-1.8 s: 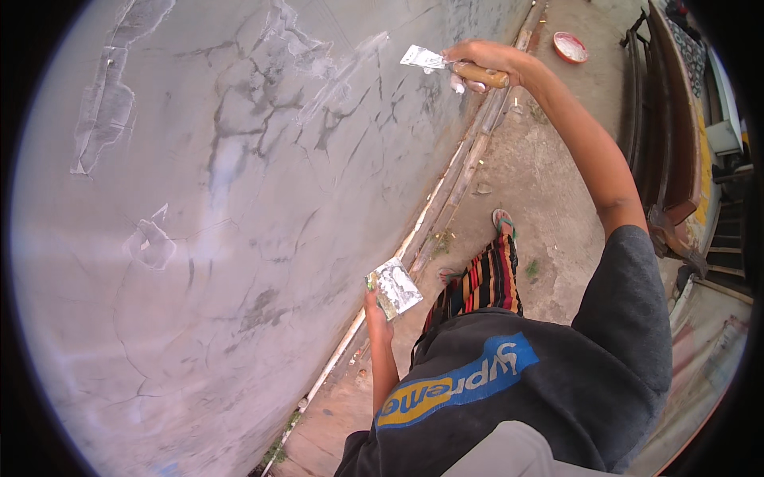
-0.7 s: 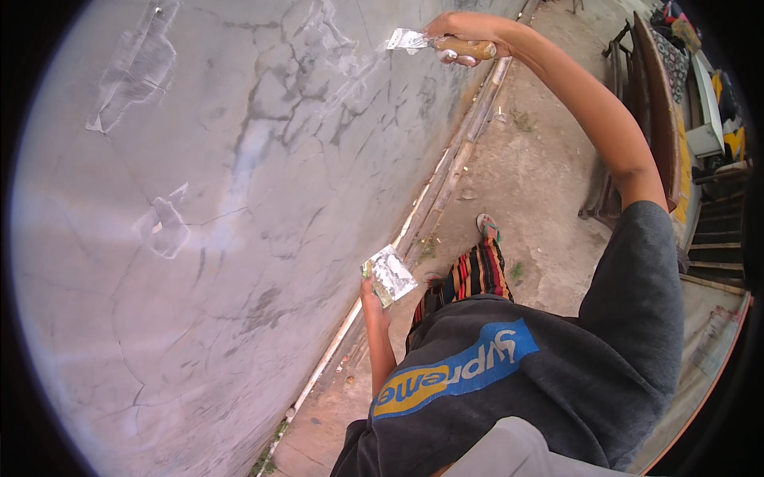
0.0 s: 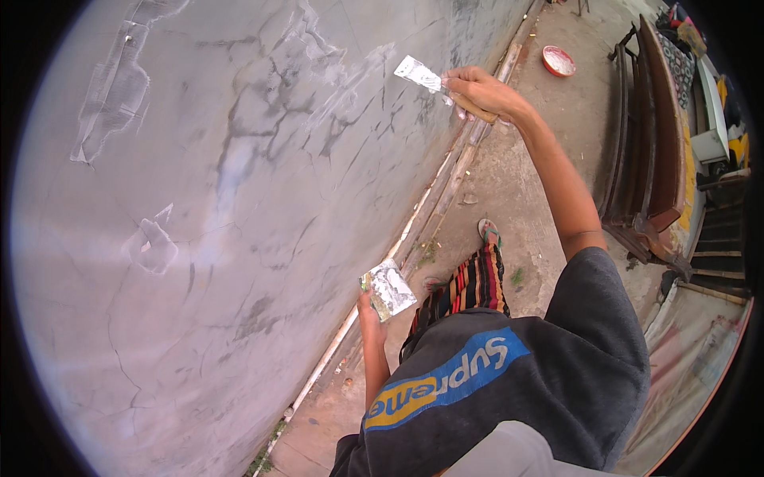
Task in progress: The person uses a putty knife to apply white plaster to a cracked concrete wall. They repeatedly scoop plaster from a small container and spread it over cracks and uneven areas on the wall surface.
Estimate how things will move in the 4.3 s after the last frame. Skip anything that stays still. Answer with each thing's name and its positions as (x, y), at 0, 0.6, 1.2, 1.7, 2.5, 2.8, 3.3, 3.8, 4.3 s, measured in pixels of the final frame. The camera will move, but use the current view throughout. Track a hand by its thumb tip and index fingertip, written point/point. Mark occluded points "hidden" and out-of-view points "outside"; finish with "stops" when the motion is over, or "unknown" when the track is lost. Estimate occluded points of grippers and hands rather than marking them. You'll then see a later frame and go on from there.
narrow putty knife with wooden handle: (445, 88) (459, 41) (400, 95) (416, 20) (463, 32) (361, 79) (283, 107) (276, 89) (316, 100)
wide plaster-covered scraper: (388, 290) (394, 282) (410, 274) (400, 272) (410, 267) (415, 259) (417, 253) (419, 254) (425, 248)
left hand: (369, 290)/(373, 281) (374, 286)/(377, 274) (395, 288)/(397, 275) (380, 285)/(382, 273) (390, 286)/(386, 277) (402, 280)/(401, 268) (408, 275)/(404, 264) (414, 276)/(408, 266) (420, 270)/(416, 261)
right hand: (442, 84)/(442, 96) (453, 42)/(449, 44) (411, 98)/(396, 88) (427, 33)/(411, 27) (473, 28)/(454, 20) (371, 65)/(354, 71) (276, 84)/(271, 106) (271, 70)/(270, 81) (326, 91)/(301, 104)

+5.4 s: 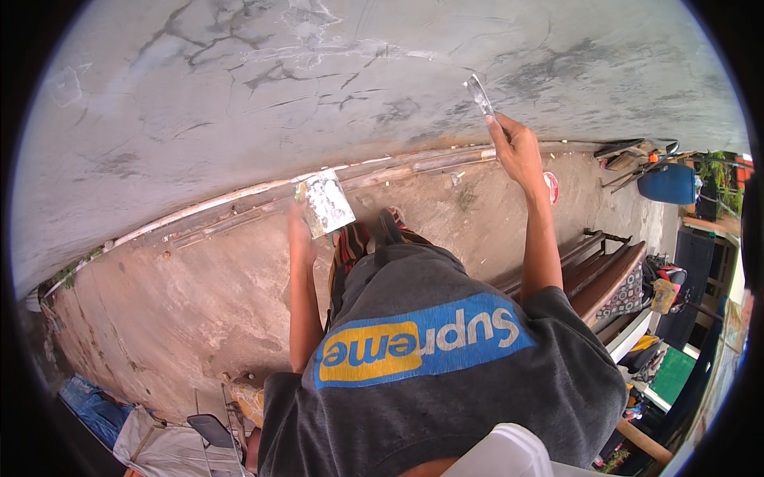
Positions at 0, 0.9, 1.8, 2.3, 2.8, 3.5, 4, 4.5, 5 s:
narrow putty knife with wooden handle: (487, 110) (502, 92) (488, 70) (463, 153) (487, 117) (500, 125) (538, 138) (453, 98) (466, 104)
wide plaster-covered scraper: (323, 204) (338, 207) (320, 203) (316, 207) (318, 203) (316, 198) (315, 196) (306, 207) (311, 202)
right hand: (485, 121)/(485, 128) (519, 110)/(513, 97) (509, 91)/(503, 83) (464, 152)/(463, 133) (476, 106)/(475, 104) (495, 112)/(487, 114) (541, 124)/(527, 112) (445, 105)/(462, 91) (456, 119)/(471, 96)

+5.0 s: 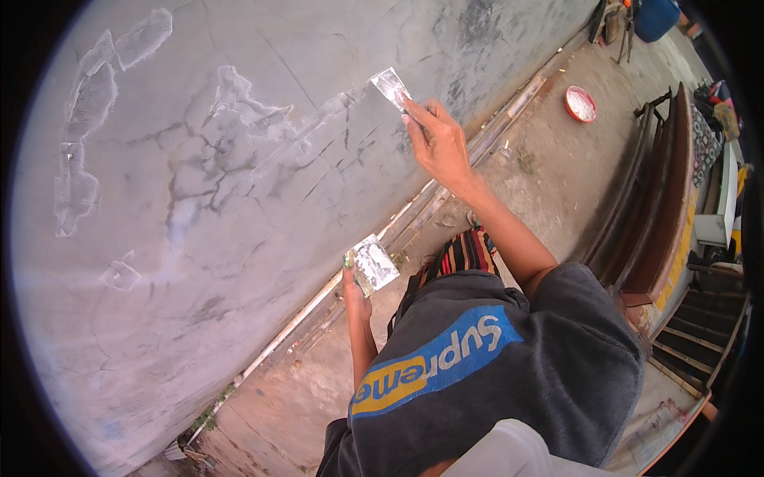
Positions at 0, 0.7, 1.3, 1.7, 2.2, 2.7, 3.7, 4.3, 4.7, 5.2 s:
narrow putty knife with wooden handle: (403, 106) (381, 131) (385, 106) (393, 101) (413, 114) (405, 99) (399, 102) (411, 86) (398, 62) (408, 79)
left hand: (351, 266)/(357, 257) (351, 268)/(356, 260) (347, 269)/(352, 260) (350, 262)/(354, 254) (344, 263)/(349, 253) (347, 271)/(352, 261) (348, 266)/(353, 257) (355, 281)/(358, 271) (366, 278)/(369, 269) (367, 271)/(369, 260)
right hand: (407, 125)/(400, 97) (388, 143)/(380, 122) (384, 123)/(386, 104) (392, 115)/(395, 94) (412, 128)/(409, 104) (406, 114)/(402, 92) (401, 121)/(397, 98) (419, 86)/(414, 74) (401, 58)/(408, 46) (430, 78)/(430, 72)

